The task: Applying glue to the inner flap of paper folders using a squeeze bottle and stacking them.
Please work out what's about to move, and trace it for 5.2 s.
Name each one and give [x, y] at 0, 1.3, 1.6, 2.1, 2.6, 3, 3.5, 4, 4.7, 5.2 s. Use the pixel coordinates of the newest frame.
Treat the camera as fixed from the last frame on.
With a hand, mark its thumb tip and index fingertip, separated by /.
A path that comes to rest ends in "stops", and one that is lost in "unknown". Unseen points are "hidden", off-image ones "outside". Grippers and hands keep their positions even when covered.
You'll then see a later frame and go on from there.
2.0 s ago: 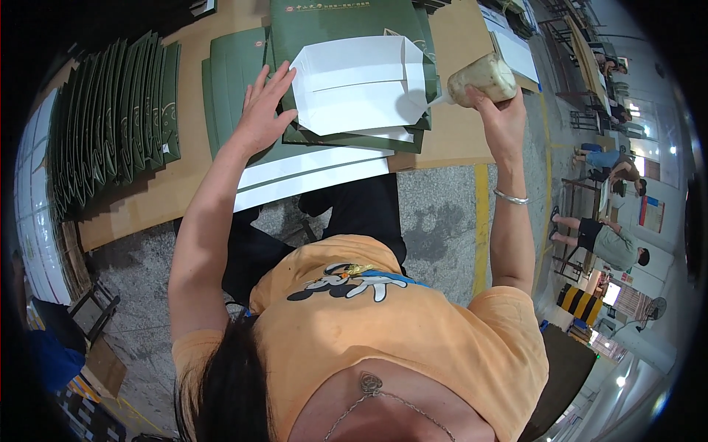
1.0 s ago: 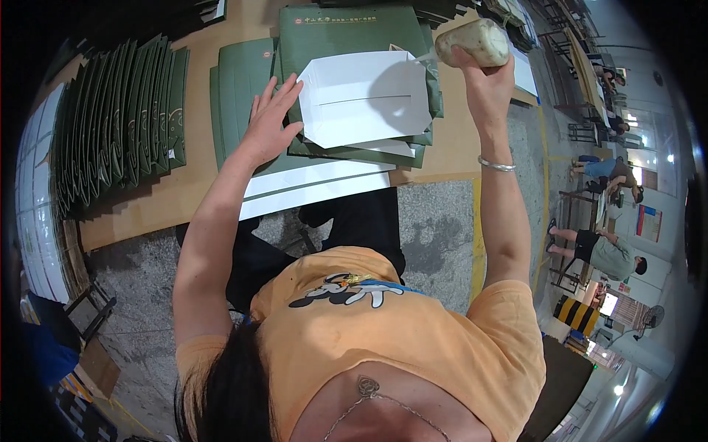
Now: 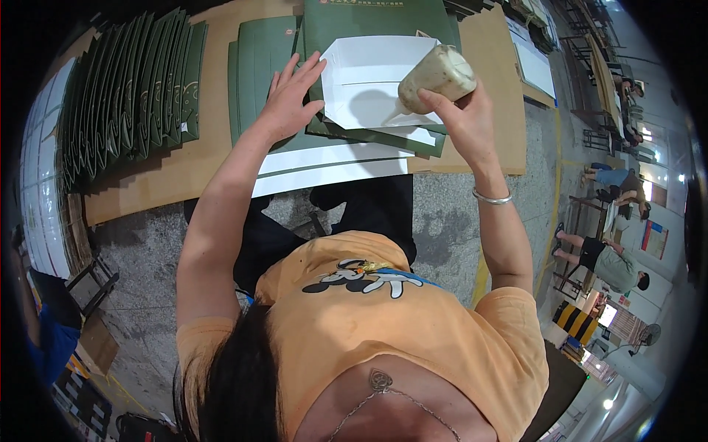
glue squeeze bottle: [436, 81] [491, 136] [497, 131] [497, 131] [497, 131] [497, 131] [497, 131] [497, 131] [497, 131] [490, 134]
green paper folder with white flap: hidden [381, 55] [377, 54] [374, 45] [375, 37] [376, 38] [287, 52] [198, 62] [200, 74] [200, 74]
green paper folder with white flap: hidden hidden hidden hidden hidden hidden [408, 29] [408, 29] [375, 58] [381, 55]
right hand: [421, 93]/[440, 71] [496, 125]/[493, 134] [453, 109]/[448, 72] [408, 94]/[430, 82] [407, 89]/[427, 78] [413, 79]/[456, 62] [331, 80]/[374, 41] [197, 106]/[208, 97] [407, 130]/[408, 131] [511, 119]/[518, 129]

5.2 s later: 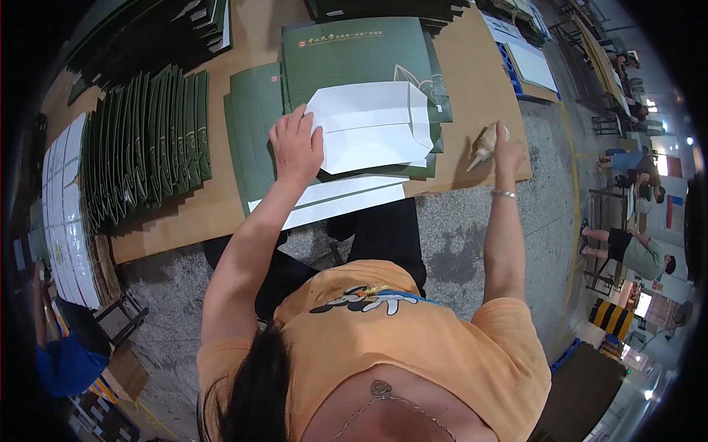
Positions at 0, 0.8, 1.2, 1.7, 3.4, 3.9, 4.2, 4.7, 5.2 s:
glue squeeze bottle: [485, 144] [350, 71] [329, 76] [419, 64] [323, 113] [338, 119] [346, 122] [379, 121] [426, 124]
left hand: [318, 130]/[309, 117] [323, 145]/[314, 117] [323, 144]/[313, 116] [323, 144]/[316, 117] [309, 147]/[317, 115] [309, 146]/[317, 113] [309, 146]/[317, 112] [305, 148]/[314, 113] [303, 149]/[312, 114]
right hand: [504, 123]/[514, 132] [350, 87]/[369, 57] [326, 94]/[351, 63] [411, 74]/[433, 49] [322, 127]/[338, 97] [334, 135]/[350, 100] [342, 138]/[357, 102] [370, 136]/[387, 104] [414, 136]/[431, 109]

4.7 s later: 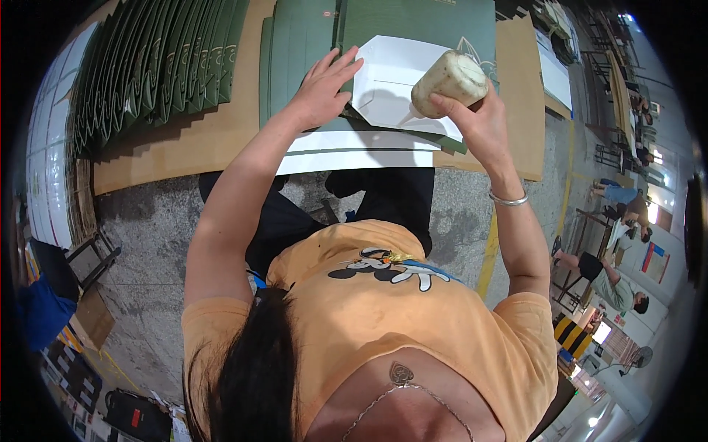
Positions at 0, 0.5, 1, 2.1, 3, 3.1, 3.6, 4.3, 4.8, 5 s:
glue squeeze bottle: [449, 85] [486, 103] [511, 115] [551, 125] [518, 143] stops
green paper folder with white flap: [418, 55] [416, 59] [414, 60] [416, 58] [417, 55] [417, 52] [417, 47] [358, 16] [260, 17] [245, 38]
left hand: [341, 92]/[362, 59] [339, 92]/[359, 59] [337, 93]/[357, 58] [336, 94]/[353, 55] [351, 112]/[353, 78] [364, 104]/[356, 81] [372, 82]/[362, 68] [232, 64]/[228, 50] [232, 51]/[237, 36] [296, 36]/[309, 17]
right hand: [433, 97]/[451, 72] [472, 111]/[488, 91] [500, 119]/[513, 103] [555, 119]/[544, 116] [450, 142]/[459, 97] [439, 127]/[457, 96] [435, 98]/[466, 97] [380, 65]/[427, 38] [236, 82]/[252, 59] [401, 16]/[394, 15]

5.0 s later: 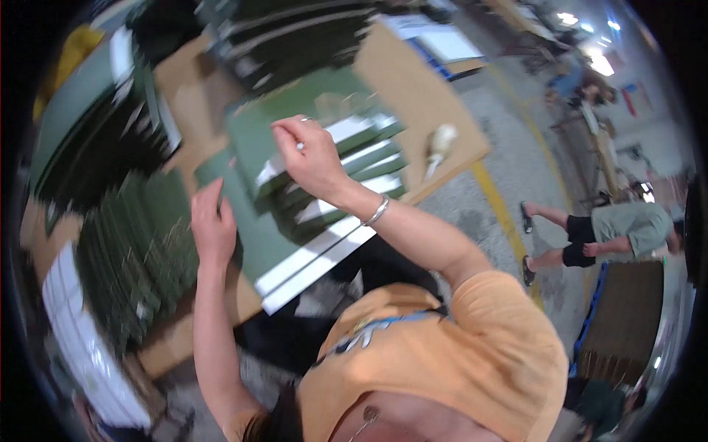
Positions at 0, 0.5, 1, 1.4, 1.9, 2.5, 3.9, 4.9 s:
glue squeeze bottle: [441, 144] [441, 144] [441, 144] [430, 150] [456, 96] [289, 138] [383, 81] [330, 140]
green paper folder with white flap: [297, 124] [346, 136] [328, 138] [334, 137] [298, 155] [282, 157] hidden [289, 164]
left hand: [221, 202]/[218, 182] [269, 191]/[267, 186] [259, 192]/[248, 182] [292, 196]/[259, 178] [297, 196]/[265, 178] [302, 193]/[269, 176] unknown
right hand: [269, 144]/[267, 143] [353, 178]/[360, 180] [388, 138]/[387, 139] [422, 124]/[443, 131] [462, 85]/[445, 83] [283, 156]/[298, 118] [368, 90]/[388, 69] [325, 146]/[330, 123]

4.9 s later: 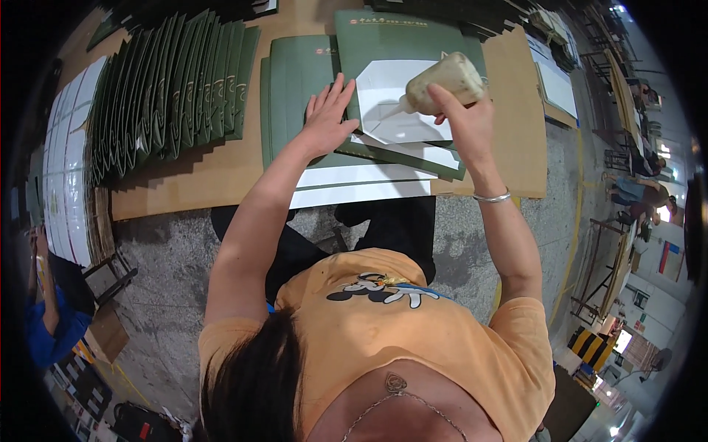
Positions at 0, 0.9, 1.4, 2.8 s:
glue squeeze bottle: [445, 85] [416, 93] [436, 101] [518, 123]
right hand: [433, 87]/[446, 73] [399, 104]/[423, 81] [419, 110]/[442, 89] [499, 122]/[516, 114]

